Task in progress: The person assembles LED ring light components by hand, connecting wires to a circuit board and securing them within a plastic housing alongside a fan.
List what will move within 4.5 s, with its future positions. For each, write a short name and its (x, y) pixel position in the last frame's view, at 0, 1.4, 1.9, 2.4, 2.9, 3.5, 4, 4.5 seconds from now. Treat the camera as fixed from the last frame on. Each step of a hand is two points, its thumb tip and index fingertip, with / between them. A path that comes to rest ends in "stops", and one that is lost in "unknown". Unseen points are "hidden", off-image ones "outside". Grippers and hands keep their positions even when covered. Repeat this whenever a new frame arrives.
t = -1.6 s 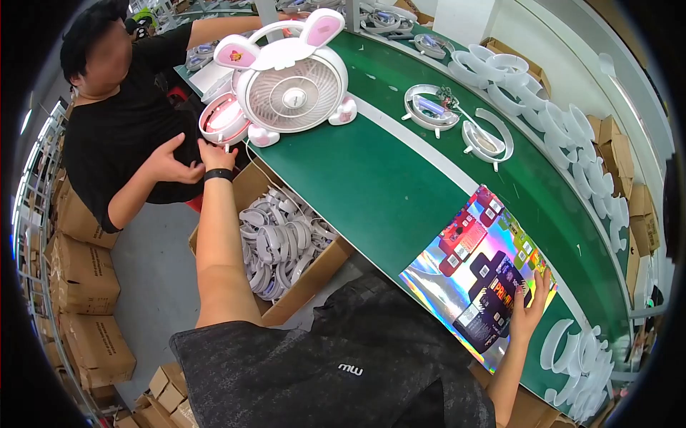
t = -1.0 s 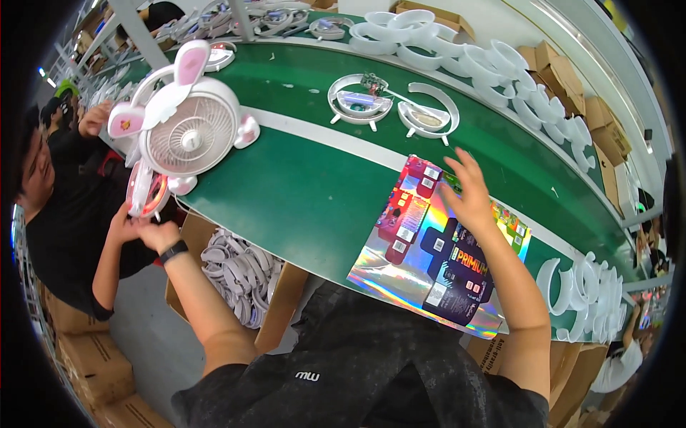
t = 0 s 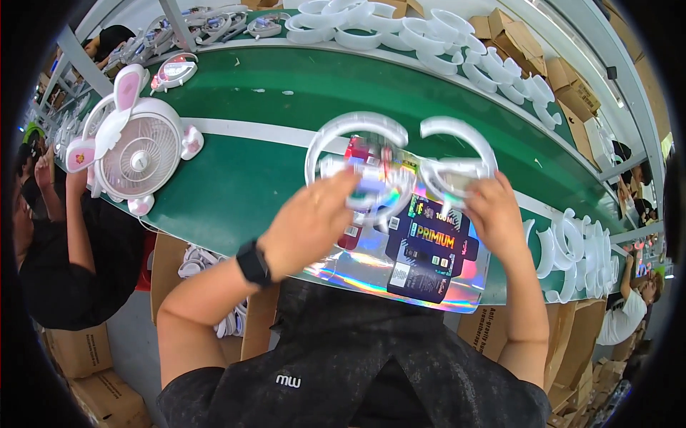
white ring housing with battery and circuit board: (359, 166) (362, 242) (363, 244) (362, 245) (364, 244) (370, 250) stops
white ring housing with unlit display: (458, 163) (430, 223) stops
left hand: (342, 220)/(338, 214) (369, 270)/(354, 213) (366, 272)/(356, 225) (367, 272)/(355, 233) (354, 268)/(358, 254) (361, 277)/(375, 259) (380, 276)/(375, 260) (382, 275)/(375, 260)
right hand: (467, 210)/(469, 206) (388, 245)/(383, 234) (395, 244)/(388, 235) (393, 245)/(387, 239) (389, 281)/(383, 268) (397, 281)/(388, 275) (402, 250)/(400, 243) (404, 255)/(400, 245)

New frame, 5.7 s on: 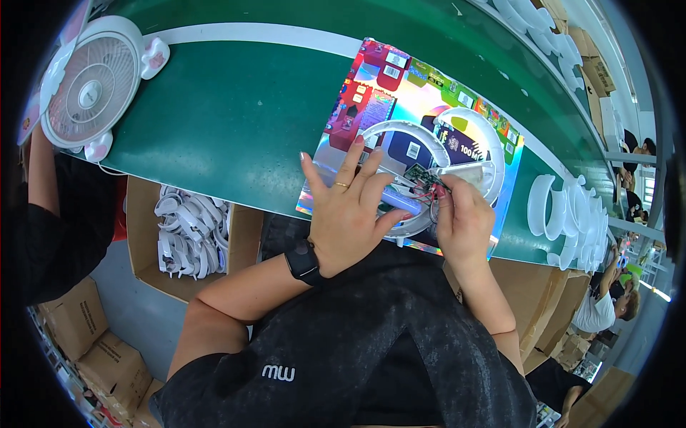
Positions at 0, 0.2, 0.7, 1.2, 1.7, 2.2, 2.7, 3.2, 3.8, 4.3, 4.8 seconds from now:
white ring housing with battery and circuit board: (399, 180) (401, 181) (396, 181) (389, 175) (386, 184) (384, 187) (401, 187) (407, 188) (402, 182) (390, 172) (390, 170)
left hand: (403, 214)/(385, 182) (402, 214)/(383, 182) (400, 215)/(381, 182) (389, 208)/(373, 163) (390, 250)/(377, 195) (391, 252)/(375, 204) (402, 241)/(393, 182) (402, 234)/(410, 209) (412, 225)/(407, 203) (382, 206)/(386, 188) (371, 183)/(370, 166)
right hand: (446, 188)/(446, 177) (440, 199)/(440, 185) (431, 198)/(431, 184) (480, 170)/(494, 154) (425, 194)/(423, 176) (429, 208)/(425, 194) (433, 229)/(432, 223) (443, 213)/(447, 203) (437, 209)/(442, 199) (393, 206)/(399, 192) (393, 195)/(404, 180)

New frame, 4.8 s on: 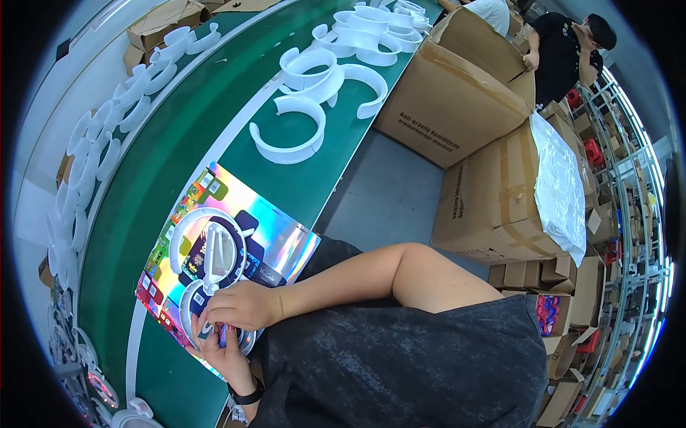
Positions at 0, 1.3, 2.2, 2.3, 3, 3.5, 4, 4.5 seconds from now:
white ring housing with battery and circuit board: (214, 316) (214, 322) (227, 310) (227, 311) (229, 317) stops
left hand: (228, 324)/(219, 318) (242, 333)/(233, 331) (254, 319)/(240, 311) (252, 318)/(240, 311) (257, 327)/(242, 319) stops
right hand: (226, 327)/(211, 322) (242, 327)/(225, 323) (255, 298)/(241, 295) (254, 297)/(241, 294) (252, 301)/(227, 305) stops

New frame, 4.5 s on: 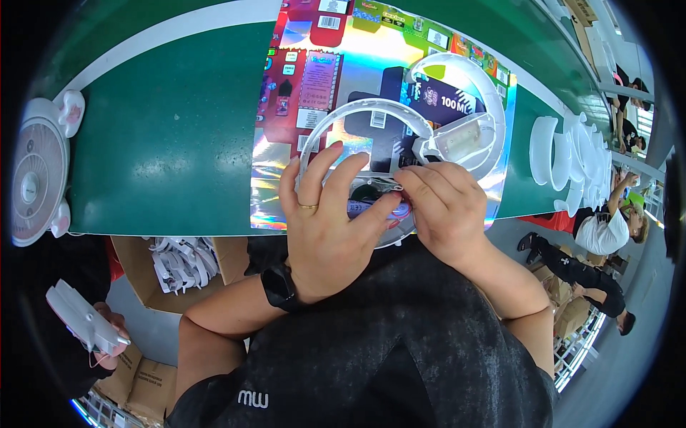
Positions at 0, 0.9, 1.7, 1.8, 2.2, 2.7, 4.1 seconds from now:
white ring housing with battery and circuit board: (367, 175) (375, 176) (374, 175) (374, 176) (372, 173) (375, 175) (98, 167)
white ring housing with unlit display: (460, 118) (460, 118) (460, 118) (460, 118) (460, 118) (460, 118) (213, 122)
red-lit LED ring housing with battery: hidden hidden hidden hidden hidden outside (482, 3)
white ring housing with lit clock display: hidden hidden hidden hidden hidden outside (514, 1)
left hand: (383, 221)/(391, 198) (387, 221)/(372, 201) (383, 221)/(370, 202) (384, 222)/(371, 203) (386, 219)/(371, 201) (382, 220)/(372, 199) (119, 161)/(106, 171)
right hand: (414, 198)/(402, 173) (429, 202)/(418, 174) (431, 208)/(422, 178) (429, 207)/(422, 178) (420, 195)/(412, 178) (411, 208)/(410, 191) (504, 9)/(502, 11)

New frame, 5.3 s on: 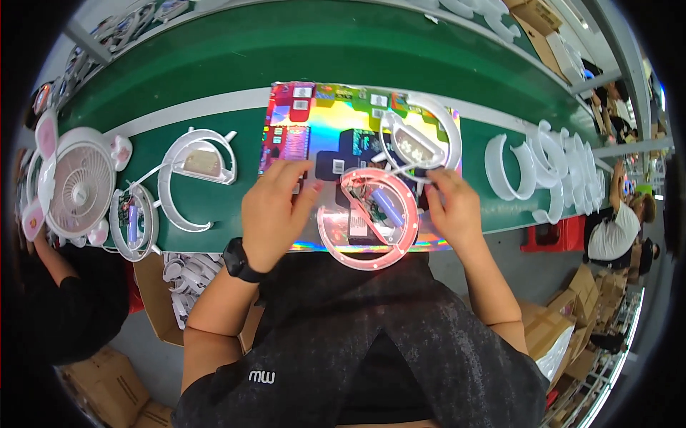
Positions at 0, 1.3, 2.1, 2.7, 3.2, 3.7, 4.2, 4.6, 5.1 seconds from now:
red-lit LED ring housing with battery: (368, 218) (336, 204) (350, 204) (340, 204) (335, 201) (312, 166) (303, 145) (296, 140) (289, 136)
large cardboard box with white plastic top: (544, 337) (544, 337) (544, 337) (544, 337) (544, 337) (544, 337) (523, 358) (524, 361) (525, 348)
left hand: (315, 194)/(314, 176) (365, 238)/(377, 218) (364, 232)/(360, 223) (360, 225)/(351, 217) (350, 211)/(359, 200) (343, 165)/(347, 158) (334, 144)/(339, 140) (336, 139)/(339, 133) (321, 130)/(326, 128)
right hand: (429, 190)/(431, 175) (385, 224)/(383, 212) (378, 230)/(379, 218) (373, 233)/(376, 228) (362, 221)/(368, 218) (527, 274)/(540, 269) (499, 365)/(509, 367) (518, 354)/(524, 360) (540, 338)/(543, 344)

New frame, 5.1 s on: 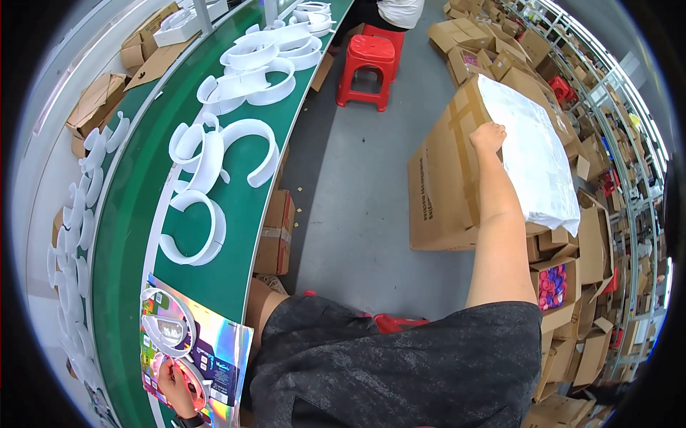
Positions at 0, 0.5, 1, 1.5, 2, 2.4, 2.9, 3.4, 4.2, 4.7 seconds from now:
red-lit LED ring housing with battery: (180, 382) (183, 385) (187, 376) (185, 376) (188, 374) (188, 380) (187, 373) (190, 377) (195, 379) (195, 384)
large cardboard box with white plastic top: (482, 169) (475, 169) (440, 181) (378, 175) (375, 178) (370, 199) (347, 212) stops
left hand: (174, 367)/(174, 362) (177, 372)/(176, 366) (184, 362)/(182, 356) (186, 361)/(184, 354) (188, 358)/(188, 353) (188, 363)/(190, 357) (185, 358)/(187, 354) (193, 361)/(190, 357) (199, 365)/(194, 353) (200, 370)/(196, 359)
right hand: (481, 135)/(492, 129) (488, 133)/(490, 135) (445, 173)/(456, 178) (443, 185)/(462, 187) (426, 191)/(447, 192) (390, 180)/(410, 183) (212, 357)/(202, 360) (196, 358)/(195, 357) (209, 364)/(196, 362) (212, 369)/(197, 362)

